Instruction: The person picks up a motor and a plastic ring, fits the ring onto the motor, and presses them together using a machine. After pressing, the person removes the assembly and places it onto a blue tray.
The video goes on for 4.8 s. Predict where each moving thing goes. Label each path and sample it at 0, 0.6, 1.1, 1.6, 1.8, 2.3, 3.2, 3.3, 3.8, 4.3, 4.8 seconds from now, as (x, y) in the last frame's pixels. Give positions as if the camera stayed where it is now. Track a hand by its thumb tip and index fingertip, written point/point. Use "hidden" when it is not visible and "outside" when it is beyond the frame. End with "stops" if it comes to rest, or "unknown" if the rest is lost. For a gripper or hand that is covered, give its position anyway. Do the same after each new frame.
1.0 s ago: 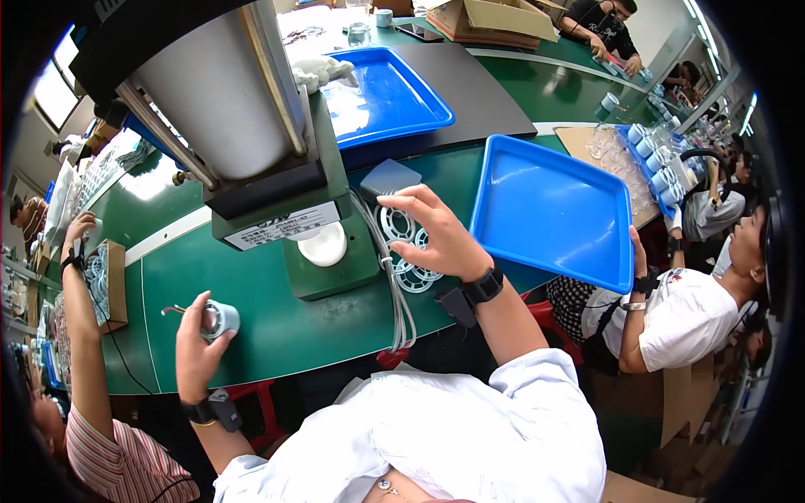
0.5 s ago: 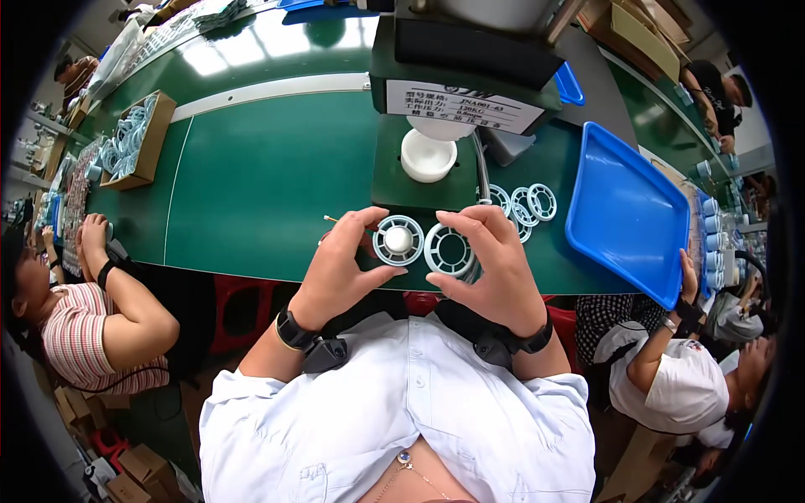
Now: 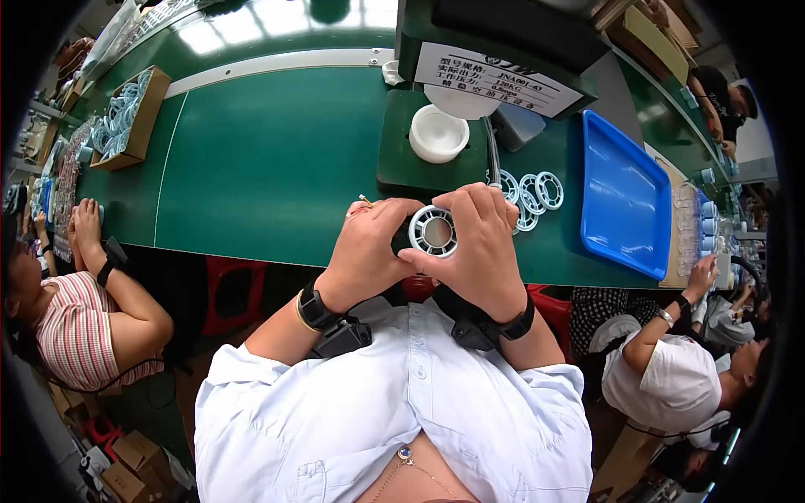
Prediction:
light blue cylindrical motor with wires: (431, 233) (435, 235) (432, 235) (431, 235) (431, 232) (429, 134) (434, 132) (434, 132) (498, 101) (656, 192) (651, 171)
light blue spoked plastic ring: (434, 231) (437, 233) (435, 234) (435, 234) (436, 232) (437, 123) (491, 105) (496, 103) (524, 95) (662, 191) (659, 170)
left hand: (426, 256)/(421, 210) (436, 270)/(423, 208) (431, 261)/(422, 209) (424, 257)/(424, 211) (427, 259)/(424, 208) (440, 165)/(419, 108) (318, 78)/(322, 70) (326, 89)/(326, 81) (342, 126)/(344, 103) (350, 127)/(347, 99) (348, 128)/(339, 102)
right hand: (411, 256)/(435, 203) (417, 265)/(433, 207) (417, 273)/(439, 204) (433, 266)/(452, 209) (433, 267)/(455, 206) (574, 211)/(595, 183) (510, 149)/(507, 125) (510, 145)/(508, 123) (489, 113)/(513, 78) (645, 193)/(668, 189) (599, 175)/(617, 144)

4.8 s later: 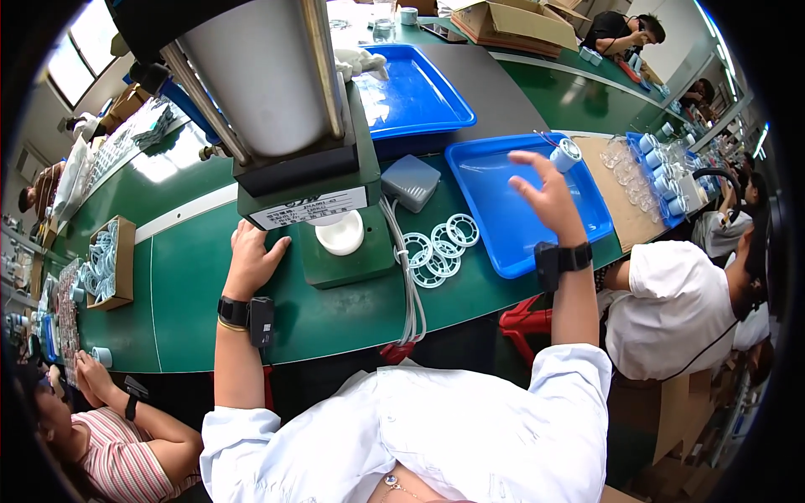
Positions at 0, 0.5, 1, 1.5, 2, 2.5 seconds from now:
light blue spoked plastic ring: (462, 230) (461, 225) (430, 214) stops
left hand: (286, 239)/(273, 218) (289, 243)/(282, 218) (298, 242)/(292, 214) (303, 244)/(295, 214) unknown
right hand: (514, 190)/(519, 152) (469, 243)/(453, 206) (445, 232)/(428, 197) (438, 219)/(430, 195) (432, 225)/(436, 191) (432, 226)/(436, 186)

